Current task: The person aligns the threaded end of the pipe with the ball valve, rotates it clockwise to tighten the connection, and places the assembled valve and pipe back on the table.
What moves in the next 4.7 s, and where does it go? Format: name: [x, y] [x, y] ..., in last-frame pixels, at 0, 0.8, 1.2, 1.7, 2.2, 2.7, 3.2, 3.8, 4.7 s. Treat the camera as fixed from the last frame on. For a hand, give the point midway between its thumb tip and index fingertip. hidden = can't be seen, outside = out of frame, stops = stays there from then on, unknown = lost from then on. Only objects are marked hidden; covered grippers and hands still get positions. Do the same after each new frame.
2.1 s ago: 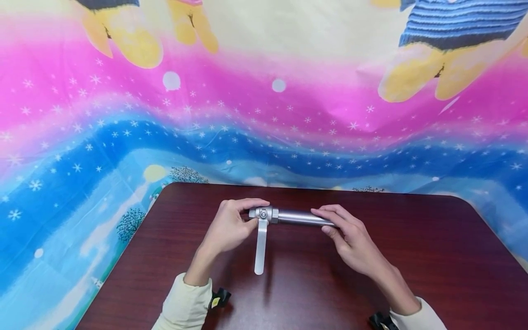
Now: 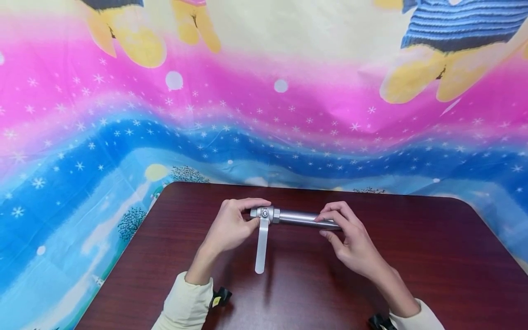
right hand: [322, 228] [321, 222] [323, 223] [323, 221] stops

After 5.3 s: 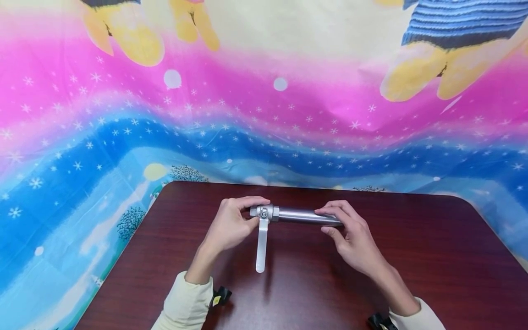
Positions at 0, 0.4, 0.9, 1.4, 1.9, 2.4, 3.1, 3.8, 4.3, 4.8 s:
steel ball valve with lever handle: [264, 214] [264, 214] [265, 214] [264, 215] [265, 214] [263, 215] [262, 214] [262, 218] [262, 222] [265, 228]
threaded steel pipe: [310, 217] [310, 217] [310, 217] [310, 216] [311, 217] [310, 217] [308, 216] [309, 219] [308, 223] [310, 230]
left hand: [267, 211] [267, 210] [267, 211] [268, 210] [267, 211] [267, 212] [266, 211] [265, 215] [265, 219] [267, 225]
right hand: [322, 221] [322, 219] [321, 218] [322, 219] [323, 218] [322, 220] [319, 216] [320, 221] [319, 226] [321, 232]

